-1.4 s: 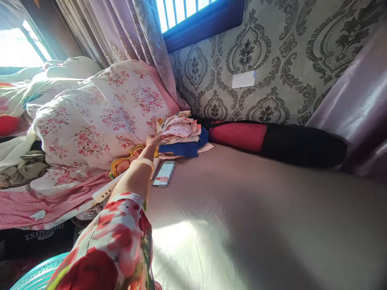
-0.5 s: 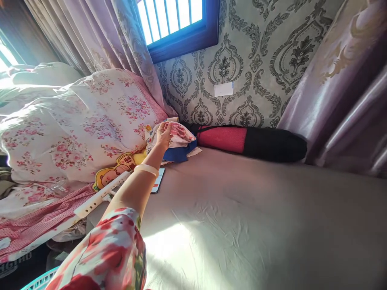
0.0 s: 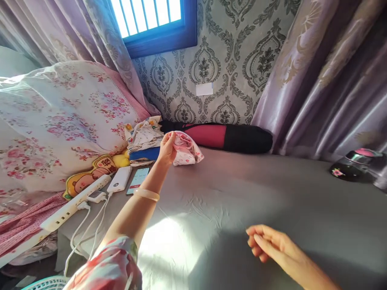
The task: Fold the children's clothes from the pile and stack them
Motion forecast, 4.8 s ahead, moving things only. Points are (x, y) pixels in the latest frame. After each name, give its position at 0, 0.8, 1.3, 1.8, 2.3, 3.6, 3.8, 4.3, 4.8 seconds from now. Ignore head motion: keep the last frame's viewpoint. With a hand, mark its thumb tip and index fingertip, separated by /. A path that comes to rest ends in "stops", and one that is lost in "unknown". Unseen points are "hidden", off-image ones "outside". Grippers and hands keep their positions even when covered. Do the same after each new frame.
pink patterned long-sleeve child's shirt: (186, 149) (234, 179) (257, 197) (255, 202) (260, 201) (236, 183) (230, 187) (246, 157) (242, 157)
left hand: (175, 131)/(174, 135) (225, 152)/(223, 154) (238, 175)/(236, 170) (246, 173)/(242, 176) (243, 167)/(246, 171) (207, 144)/(207, 145) (208, 129)/(207, 133) (217, 114)/(219, 116) (216, 115)/(219, 116)
right hand: (252, 234)/(246, 239) (265, 183)/(259, 177) (288, 181)/(289, 186) (266, 181)/(260, 173) (273, 174)/(269, 174) (349, 169)/(320, 159) (324, 149)/(316, 147) (310, 121)/(301, 123) (302, 119)/(298, 123)

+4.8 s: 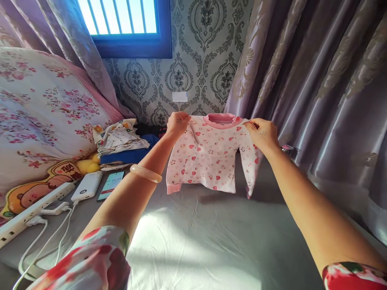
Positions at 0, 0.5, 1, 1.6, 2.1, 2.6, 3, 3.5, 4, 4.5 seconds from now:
pink patterned long-sleeve child's shirt: (212, 153) (213, 150) (215, 163) (205, 197) (207, 202) (203, 195) (201, 198) (201, 197) (204, 193) (201, 191)
left hand: (190, 118)/(192, 119) (191, 118)/(194, 119) (179, 124)/(180, 119) (189, 159)/(187, 160) (191, 163)/(190, 164) (191, 159)/(188, 161) (193, 163)/(191, 163) (196, 163)/(194, 163) (218, 172)/(220, 174) (226, 177)/(226, 173)
right hand: (244, 122)/(243, 125) (249, 124)/(244, 123) (270, 129)/(260, 125) (232, 159)/(229, 160) (227, 166)/(226, 167) (222, 164)/(221, 165) (218, 165)/(217, 166) (215, 164)/(216, 164) (247, 186)/(250, 193) (247, 200)/(249, 198)

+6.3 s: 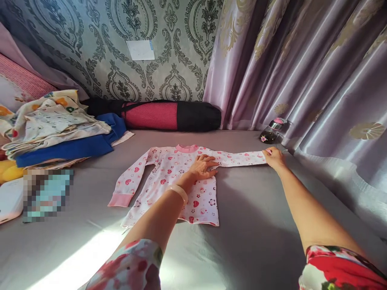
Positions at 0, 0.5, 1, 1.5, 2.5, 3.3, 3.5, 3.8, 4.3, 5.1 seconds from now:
left hand: (216, 172)/(219, 166) (213, 164)/(216, 162) (215, 166)/(217, 161) (215, 166)/(217, 160) (224, 224)/(214, 210) (223, 213)/(222, 215) (225, 219)/(222, 221) (176, 198)/(177, 196) (143, 196)/(142, 191) (138, 194)/(140, 192)
right hand: (263, 152)/(264, 153) (236, 148)/(233, 150) (211, 152)/(210, 152) (216, 150)/(212, 149) (219, 170)/(211, 170) (216, 170)/(209, 171) (215, 170)/(209, 171) (213, 169)/(216, 172) (212, 172)/(215, 170) (191, 181)/(195, 176)

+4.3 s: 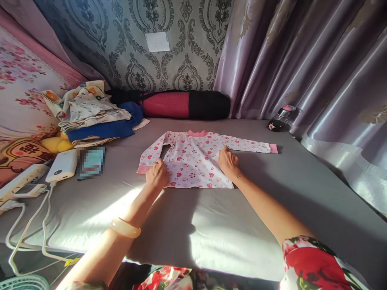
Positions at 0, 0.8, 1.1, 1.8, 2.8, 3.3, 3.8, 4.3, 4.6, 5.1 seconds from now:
left hand: (164, 168)/(162, 165) (160, 165)/(160, 165) (152, 162)/(152, 159) (145, 170)/(151, 166) unknown
right hand: (222, 152)/(224, 152) (203, 158)/(206, 156) (199, 140)/(202, 135) (181, 141)/(179, 139) (168, 140)/(171, 134) (174, 134)/(173, 133) (149, 184)/(153, 181) (166, 173)/(161, 175) (203, 163)/(205, 156) (202, 168)/(205, 159)

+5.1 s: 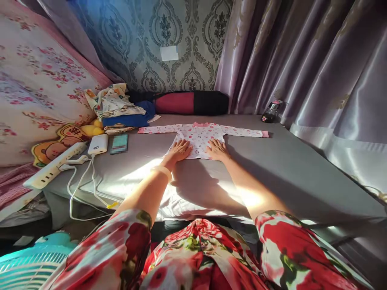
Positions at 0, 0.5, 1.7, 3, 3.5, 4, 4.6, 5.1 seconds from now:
pink patterned long-sleeve child's shirt: (198, 140) (198, 140) (198, 140) (198, 140) (198, 140) (203, 147) stops
left hand: (191, 147)/(190, 143) (194, 150)/(191, 144) (192, 148)/(189, 142) (196, 147)/(198, 142) (195, 134)/(197, 136) (192, 124)/(195, 122) (194, 123)/(194, 124) (203, 126)/(203, 127)
right hand: (207, 146)/(209, 141) (207, 147)/(208, 141) (208, 147)/(209, 141) (200, 147)/(199, 141) (206, 134)/(204, 136) (212, 122)/(208, 122) (212, 124)/(211, 123) (224, 123)/(221, 121)

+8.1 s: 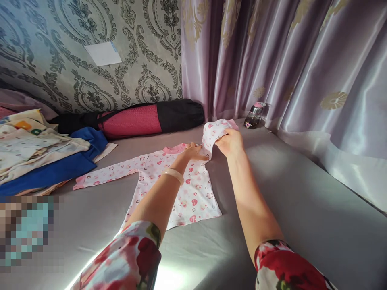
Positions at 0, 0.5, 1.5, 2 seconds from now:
left hand: (208, 159)/(203, 149) (173, 154)/(171, 151) (158, 159)/(160, 155) (157, 161)/(158, 150)
right hand: (222, 130)/(220, 125) (216, 134)/(215, 131) (163, 170)/(166, 160) (175, 155)/(182, 147)

